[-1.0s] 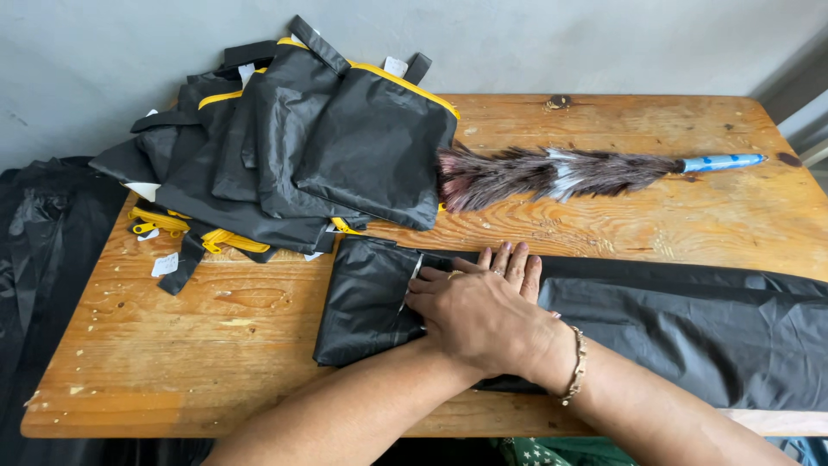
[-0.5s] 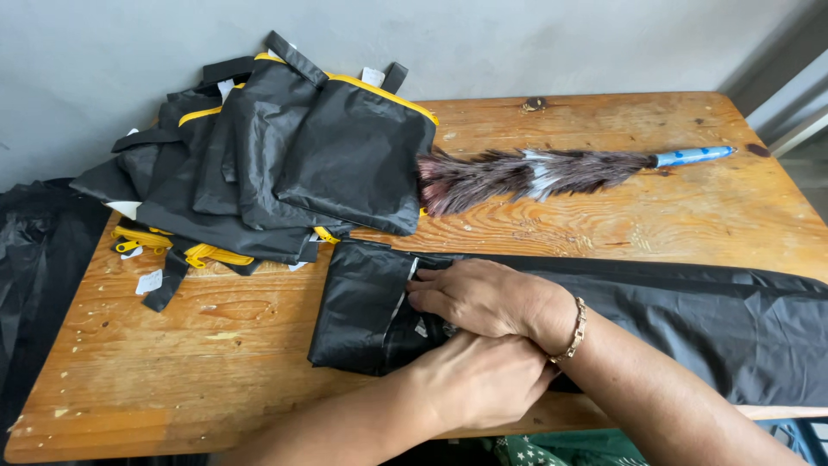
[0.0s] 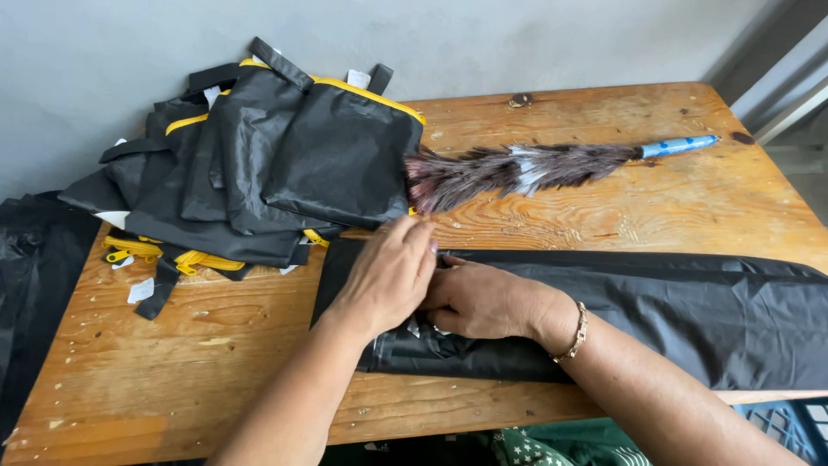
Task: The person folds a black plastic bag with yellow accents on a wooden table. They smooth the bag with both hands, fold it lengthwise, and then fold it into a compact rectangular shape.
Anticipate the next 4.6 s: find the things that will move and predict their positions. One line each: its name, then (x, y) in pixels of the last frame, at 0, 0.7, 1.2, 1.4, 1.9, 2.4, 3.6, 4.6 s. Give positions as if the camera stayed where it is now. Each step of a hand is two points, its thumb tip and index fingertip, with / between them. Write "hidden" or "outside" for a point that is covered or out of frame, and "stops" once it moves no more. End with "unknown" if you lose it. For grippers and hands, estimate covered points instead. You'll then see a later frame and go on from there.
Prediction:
long folded black plastic bag: (595, 316) (608, 315) (566, 308) (568, 306) (565, 303) (564, 299) (552, 294) (546, 300)
left hand: (436, 242)/(434, 224) (497, 294)/(479, 227) (481, 300)/(464, 238) (484, 296)/(448, 249) (456, 262)/(441, 244) (451, 257)/(447, 256) (439, 264)/(434, 266) (434, 267)/(433, 268)
right hand: (435, 319)/(422, 326) (523, 335)/(521, 270) (512, 290)/(516, 240) (516, 258)/(530, 256) (513, 245)/(531, 244) (474, 317)/(476, 257) (606, 265)/(628, 219) (591, 275)/(621, 224)

